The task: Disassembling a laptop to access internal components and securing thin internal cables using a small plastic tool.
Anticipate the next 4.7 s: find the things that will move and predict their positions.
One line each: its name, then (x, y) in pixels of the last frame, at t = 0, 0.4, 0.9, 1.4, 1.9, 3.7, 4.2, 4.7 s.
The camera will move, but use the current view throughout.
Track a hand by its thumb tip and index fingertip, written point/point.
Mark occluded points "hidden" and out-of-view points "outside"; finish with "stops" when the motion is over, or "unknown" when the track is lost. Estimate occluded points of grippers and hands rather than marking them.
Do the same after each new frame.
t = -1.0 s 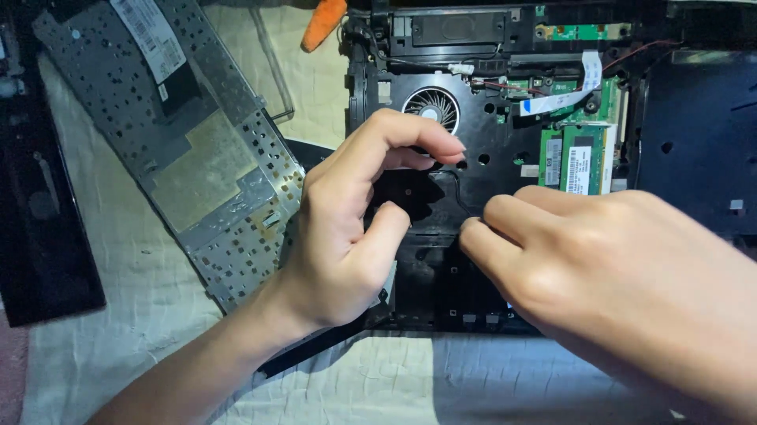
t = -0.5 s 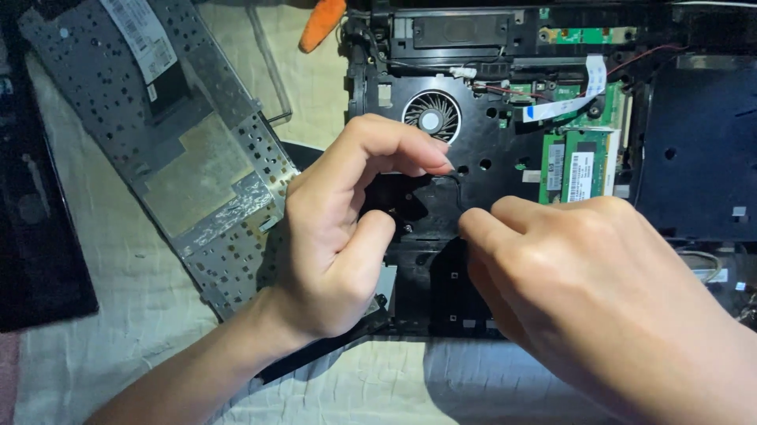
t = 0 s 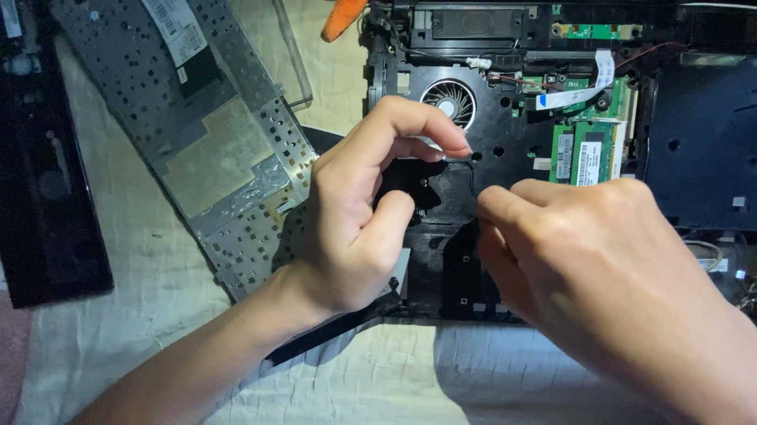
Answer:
small white tool with metal tip: hidden hidden hidden (619, 200) (445, 217) hidden hidden hidden
left hand: (398, 199)/(456, 148) (395, 209)/(450, 158) (398, 212)/(449, 167) (401, 196)/(455, 162) (385, 176)/(455, 166) (382, 199)/(370, 236) (410, 214)/(384, 231) (404, 218)/(388, 230)
right hand: (491, 228)/(521, 250) (497, 225)/(529, 253) (499, 228)/(524, 247) (494, 219)/(520, 236) (443, 229)/(444, 225) unknown

